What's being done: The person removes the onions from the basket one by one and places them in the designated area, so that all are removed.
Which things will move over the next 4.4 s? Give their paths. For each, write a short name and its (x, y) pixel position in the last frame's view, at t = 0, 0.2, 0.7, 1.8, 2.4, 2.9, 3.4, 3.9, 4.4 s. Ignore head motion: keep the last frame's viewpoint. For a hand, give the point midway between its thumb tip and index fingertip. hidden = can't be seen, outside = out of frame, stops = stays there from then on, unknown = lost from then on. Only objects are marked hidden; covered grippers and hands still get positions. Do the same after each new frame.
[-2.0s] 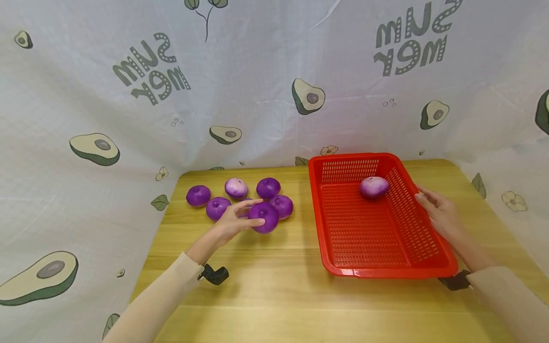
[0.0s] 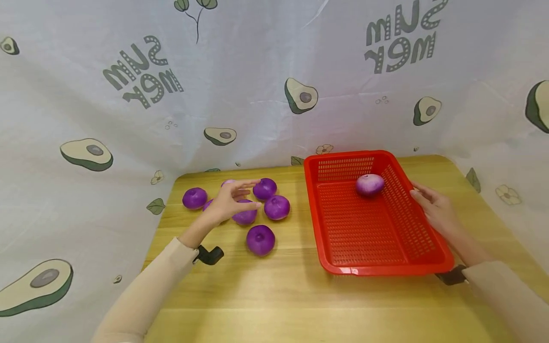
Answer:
left hand: (270, 194) (282, 179) (317, 161) (372, 165) (382, 174) (384, 178) (386, 181) (386, 176) (385, 171)

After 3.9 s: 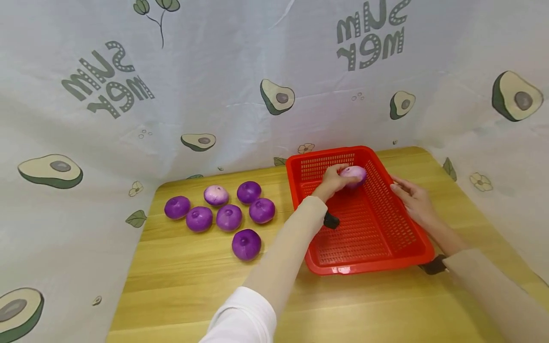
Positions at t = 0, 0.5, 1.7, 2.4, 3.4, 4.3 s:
pale purple and white onion: (353, 176) (350, 173) (306, 170) (249, 188) (208, 229) (211, 242)
left hand: (366, 171) (364, 167) (317, 165) (257, 184) (217, 227) (220, 241)

